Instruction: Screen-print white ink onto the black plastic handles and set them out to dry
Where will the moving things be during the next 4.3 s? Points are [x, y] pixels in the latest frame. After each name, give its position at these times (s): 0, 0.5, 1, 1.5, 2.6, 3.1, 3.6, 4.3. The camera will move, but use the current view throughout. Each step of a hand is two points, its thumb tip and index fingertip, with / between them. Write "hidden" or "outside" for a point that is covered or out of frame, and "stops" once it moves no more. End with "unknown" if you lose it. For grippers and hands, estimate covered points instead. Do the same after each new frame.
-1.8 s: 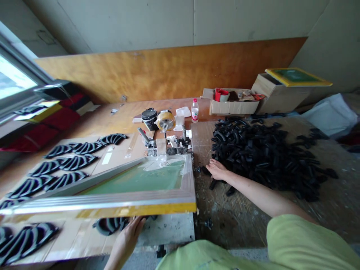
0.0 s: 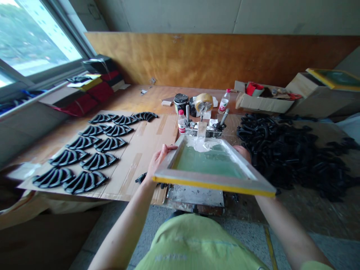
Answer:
screen printing frame with green mesh: [205, 164] [201, 174] [200, 175] [202, 176] [224, 139] stops
small wooden squeegee: [202, 130] [201, 143] [205, 160] [199, 139] [203, 126] stops
bunch of nested black plastic handles: [155, 177] [155, 177] [155, 177] [155, 177] [155, 177] [155, 177] [149, 176] [143, 172]
left hand: [167, 147]/[177, 150] [178, 171]/[177, 165] [178, 172]/[177, 165] [177, 169]/[176, 163] [139, 185]/[147, 193] [141, 185]/[141, 193] [154, 185]/[152, 178] [156, 177]/[151, 176]

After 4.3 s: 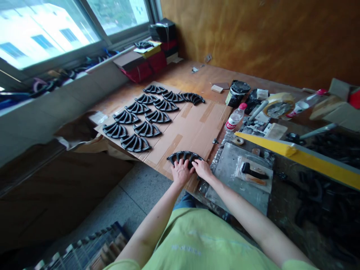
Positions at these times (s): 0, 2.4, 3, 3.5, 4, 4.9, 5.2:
screen printing frame with green mesh: [298, 155] [262, 188] [243, 188] [245, 188] [268, 191] [282, 160] [282, 160]
small wooden squeegee: [276, 131] [276, 131] [263, 168] [267, 177] [305, 146] stops
bunch of nested black plastic handles: [185, 157] [190, 108] stops
black plastic handle: [253, 173] hidden hidden hidden hidden [203, 159] [204, 167]
black plastic handle: hidden hidden hidden hidden hidden [319, 194] [298, 189]
left hand: [194, 167]/[189, 163] [238, 158]/[237, 158] [224, 171]/[219, 162] [227, 172]/[221, 163] [239, 156]/[238, 154] [207, 161]/[201, 165] unknown
right hand: [193, 162]/[194, 162] [304, 180]/[290, 176] [264, 166]/[257, 165] [263, 179]/[254, 175] [303, 147]/[306, 136] [300, 182]/[293, 184] [272, 183]/[269, 176]

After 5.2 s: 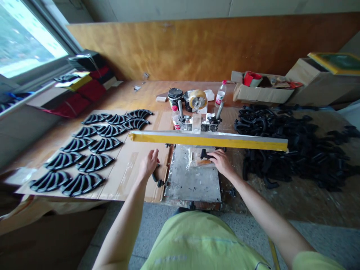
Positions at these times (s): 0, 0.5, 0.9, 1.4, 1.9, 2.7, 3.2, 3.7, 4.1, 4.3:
screen printing frame with green mesh: [205, 139] [199, 167] [197, 172] [197, 172] [199, 166] [201, 140] [201, 140] [199, 170] stops
small wooden squeegee: [196, 122] [196, 122] [194, 140] [194, 155] [196, 126] [196, 126] [196, 126] [196, 126] [194, 145] [194, 160]
black plastic handle: [206, 155] hidden hidden hidden hidden [146, 170] [145, 175] stops

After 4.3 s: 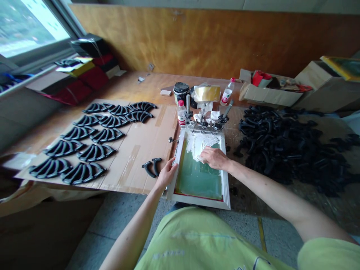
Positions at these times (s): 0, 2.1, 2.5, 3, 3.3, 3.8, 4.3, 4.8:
screen printing frame with green mesh: [200, 168] [221, 139] [219, 134] [201, 169] [209, 162] [227, 136] [208, 165] [200, 168]
small wooden squeegee: [201, 157] [194, 127] [194, 127] [194, 127] [194, 127] [194, 127] [194, 127] [198, 140]
black plastic handle: hidden [238, 149] [202, 155] [200, 155] [199, 155] [197, 155] hidden hidden
left hand: [177, 164]/[176, 159] [151, 163]/[150, 172] [165, 122]/[177, 127] [177, 165]/[176, 158] [169, 145]/[175, 145] [168, 124]/[175, 125] [168, 145]/[175, 147] [177, 164]/[175, 157]
right hand: [205, 157]/[203, 159] [230, 148]/[231, 143] [205, 159]/[201, 154] [219, 132]/[215, 127] unknown

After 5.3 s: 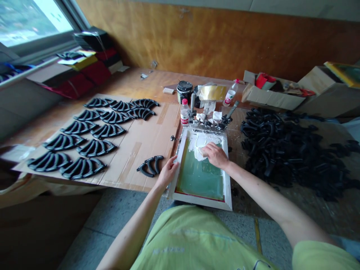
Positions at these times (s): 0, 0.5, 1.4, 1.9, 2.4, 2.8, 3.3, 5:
screen printing frame with green mesh: [202, 168] [210, 164] [228, 136] [228, 136] [211, 165] [203, 167] [203, 167] [216, 132]
small wooden squeegee: [202, 151] [212, 123] [212, 123] [212, 123] [212, 123] [205, 138] [204, 150] [210, 118]
black plastic handle: hidden hidden [140, 179] [148, 177] stops
left hand: [179, 162]/[178, 157] [173, 144]/[179, 145] [141, 177]/[147, 183] [158, 145]/[160, 149] [173, 145]/[180, 147] [180, 163]/[178, 157] [180, 163]/[178, 157] unknown
right hand: [209, 153]/[204, 154] [218, 126]/[220, 113] [242, 174]/[243, 175] [217, 158]/[212, 155] unknown

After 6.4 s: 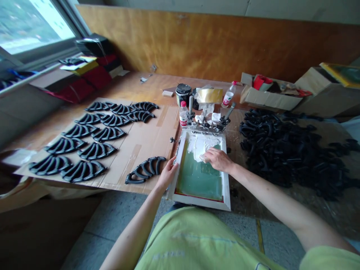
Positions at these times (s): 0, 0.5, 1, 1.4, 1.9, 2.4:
screen printing frame with green mesh: [201, 170] [203, 170] [223, 132] [227, 126] stops
small wooden squeegee: [204, 157] [202, 149] [208, 119] [208, 119] hidden hidden
black plastic handle: [160, 163] [160, 163] [160, 163] [160, 163] [155, 160] [159, 154]
black plastic handle: [153, 166] [153, 166] [153, 166] [153, 166] [147, 163] [152, 155]
black plastic handle: [146, 169] [146, 169] [146, 169] [146, 169] [139, 169] [144, 161]
black plastic handle: [139, 173] [139, 173] [139, 173] [139, 173] [139, 173] [140, 166]
black plastic handle: hidden hidden [206, 157] [190, 165] [119, 196] [119, 191]
left hand: [179, 164]/[177, 158] [179, 163]/[176, 157] [168, 125]/[178, 128] [183, 167]/[189, 169] [124, 194]/[132, 195] [125, 190]/[133, 194]
right hand: [209, 156]/[206, 158] [204, 152]/[201, 148] unknown

